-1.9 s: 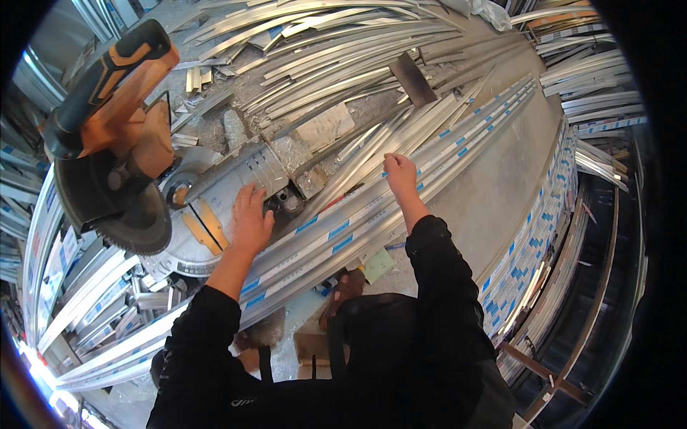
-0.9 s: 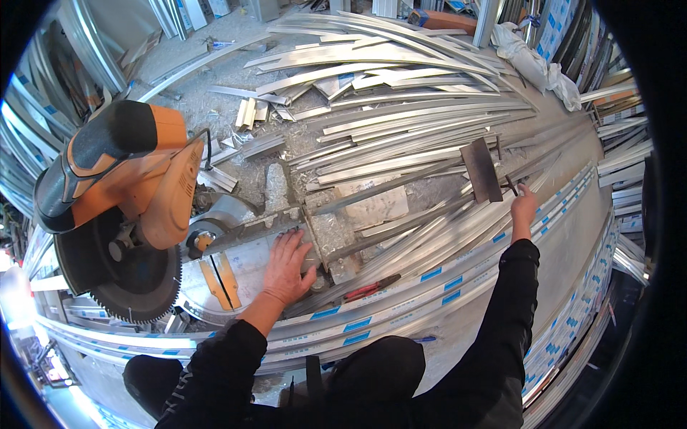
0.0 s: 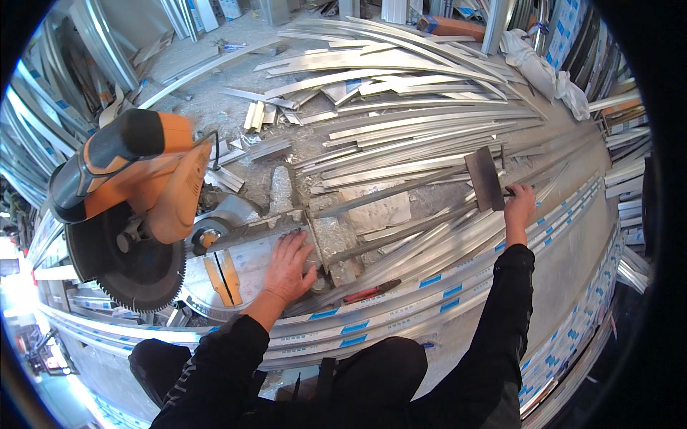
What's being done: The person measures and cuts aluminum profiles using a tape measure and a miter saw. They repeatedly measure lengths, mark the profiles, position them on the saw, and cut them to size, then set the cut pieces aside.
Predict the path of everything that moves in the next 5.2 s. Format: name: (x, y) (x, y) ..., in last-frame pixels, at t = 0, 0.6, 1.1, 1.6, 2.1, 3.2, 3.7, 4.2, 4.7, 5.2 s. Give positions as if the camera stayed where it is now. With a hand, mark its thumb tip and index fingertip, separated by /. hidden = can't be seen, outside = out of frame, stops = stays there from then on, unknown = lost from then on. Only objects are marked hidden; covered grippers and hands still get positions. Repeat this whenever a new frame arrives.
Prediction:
dark metal stop plate: (485, 179) (483, 180) (491, 162) (563, 151) (563, 151) (563, 151) (563, 151) (563, 151) (563, 151) hidden
long aluminum profile: (354, 307) (354, 307) (354, 307) (354, 307) (354, 307) (210, 327) (182, 286) (226, 265) (267, 248) (267, 248)
left hand: (313, 268)/(311, 246) (309, 267)/(309, 247) (303, 268)/(305, 249) (306, 264)/(307, 245) (255, 336)/(250, 316) (160, 355)/(177, 346) (124, 298)/(137, 296) (208, 329)/(196, 313) (268, 380)/(268, 373) (299, 371)/(288, 353)
right hand: (514, 197)/(512, 189) (511, 189)/(510, 180) (502, 176)/(496, 172) (397, 296)/(398, 277) (378, 343)/(399, 320) (414, 331)/(424, 305) (336, 307)/(334, 273) (304, 282)/(294, 248) (336, 335)/(338, 332) (325, 360)/(328, 338)

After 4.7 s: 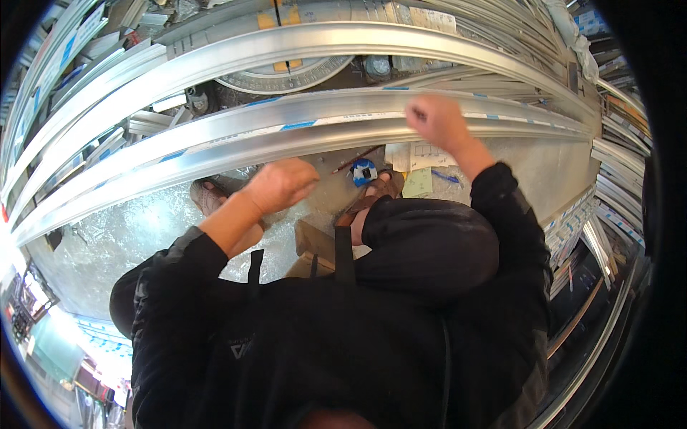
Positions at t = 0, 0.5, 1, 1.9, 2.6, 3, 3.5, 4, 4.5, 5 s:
blue tape measure: (363, 173) (353, 170) (334, 186) (265, 226) (260, 226) (265, 226) (272, 225) (301, 202) (342, 220) (348, 240)
red pencil: (354, 160) (354, 160) (361, 159) (420, 171) (442, 170) (449, 204) (432, 238) (425, 210) (409, 216) (392, 220)
paper sheet with blue sketches: (432, 154) (432, 154) (432, 154) (432, 154) (447, 145) (455, 177) (444, 210) (448, 221) stops
stack of faintly written papers: (398, 157) (398, 157) (398, 157) (398, 157) (418, 161) (429, 184) (443, 182) stops
left hand: (310, 187)/(312, 177) (335, 185)/(315, 169) (339, 182)/(340, 171) (268, 213)/(271, 205) (271, 216)/(273, 209) (276, 216)/(282, 211) (287, 214)/(290, 204) (311, 190)/(320, 189) (361, 164)/(385, 193) outside
right hand: (410, 114)/(410, 112) (355, 181)/(361, 152) (362, 167)/(367, 155) (414, 162)/(407, 167) (437, 164)/(432, 164) (444, 201)/(438, 201) (431, 232)/(426, 231) (423, 212)/(417, 212) (419, 209)/(410, 211) (382, 234)/(395, 218)

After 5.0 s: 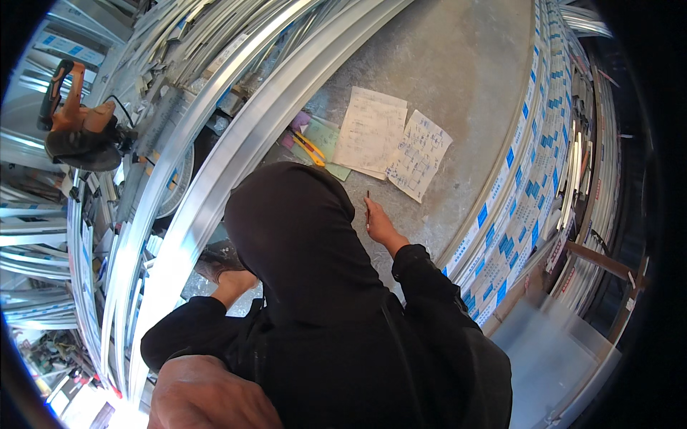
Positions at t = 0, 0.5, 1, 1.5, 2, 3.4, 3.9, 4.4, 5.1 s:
blue tape measure: (204, 251) (222, 260) (241, 268) (246, 277) (240, 268) (232, 271) (236, 271) (232, 272) (230, 279)
red pencil: (368, 202) (364, 209) (368, 197) (377, 194) (372, 196) (411, 193) (412, 154) (420, 161) (395, 196)
paper sheet with blue sketches: (419, 154) (419, 154) (419, 154) (419, 154) (419, 154) (423, 147) (367, 146) (377, 139) (377, 139)
left hand: outside outside (215, 235)/(239, 229) (235, 246)/(252, 239) (226, 242)/(246, 235) (224, 247)/(234, 239) (226, 250)/(236, 238) (225, 251)/(237, 245) (223, 257)/(239, 249)
right hand: (371, 221)/(367, 198) (363, 216)/(364, 202) (372, 205)/(372, 201) (379, 201)/(381, 195) (375, 202)/(376, 199) (415, 175)/(408, 181) (402, 155)/(400, 156) (415, 164)/(419, 168) (394, 199)/(394, 203)

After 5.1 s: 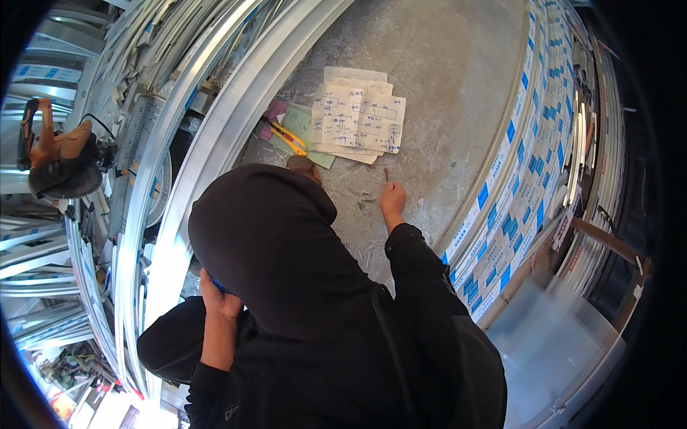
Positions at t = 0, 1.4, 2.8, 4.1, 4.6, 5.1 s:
red pencil: (388, 178) (373, 151) (326, 164) (323, 203) (324, 205) (329, 208)
right hand: (386, 182)/(388, 186) (374, 162)/(372, 160) (330, 176)/(330, 177) (310, 203)/(319, 216) (315, 211)/(322, 216) (317, 220)/(322, 224)

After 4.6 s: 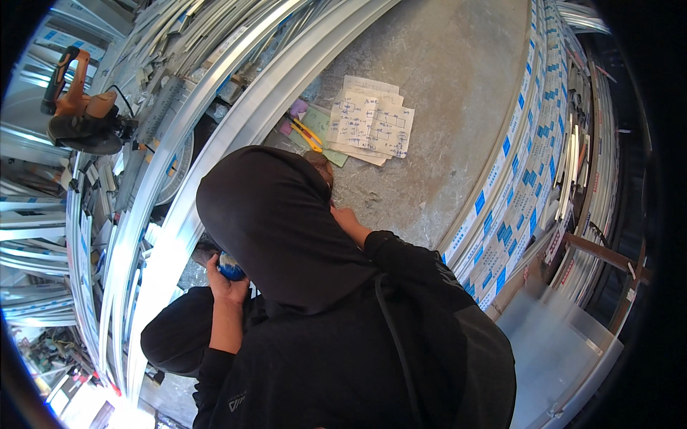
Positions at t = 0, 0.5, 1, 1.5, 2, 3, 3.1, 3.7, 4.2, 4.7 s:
red pencil: (332, 204) (335, 208) (346, 198) (341, 204) (340, 204) (346, 198) (344, 198) (349, 200) (344, 204) (339, 215)
right hand: (323, 207)/(329, 215) (324, 218)/(327, 224) (333, 213)/(331, 218) (325, 226)/(322, 226) (327, 222)/(327, 227) (333, 214)/(331, 222) (329, 213)/(326, 221) (328, 223)/(331, 225) (327, 221)/(322, 225) (328, 224)/(326, 234)

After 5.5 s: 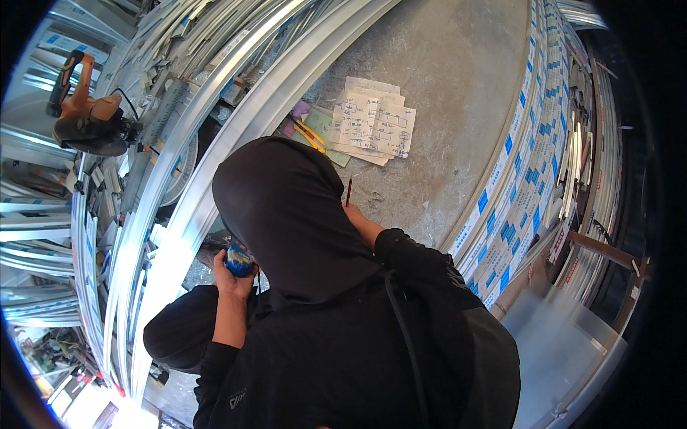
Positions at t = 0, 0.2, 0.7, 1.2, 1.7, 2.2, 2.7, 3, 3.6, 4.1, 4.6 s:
red pencil: (349, 193) (347, 192) (348, 190) (350, 190) (351, 190) (350, 190) (349, 189) (349, 189) (357, 177) (364, 148) (364, 148)
right hand: (335, 206)/(332, 213) (334, 205)/(334, 212) (338, 203)/(335, 210) (337, 198)/(334, 211) (338, 196)/(335, 209) (336, 197)/(333, 208) (335, 196)/(333, 208) (335, 197)/(333, 209) (349, 187)/(350, 184) (361, 161)/(363, 151) (360, 162)/(361, 150)

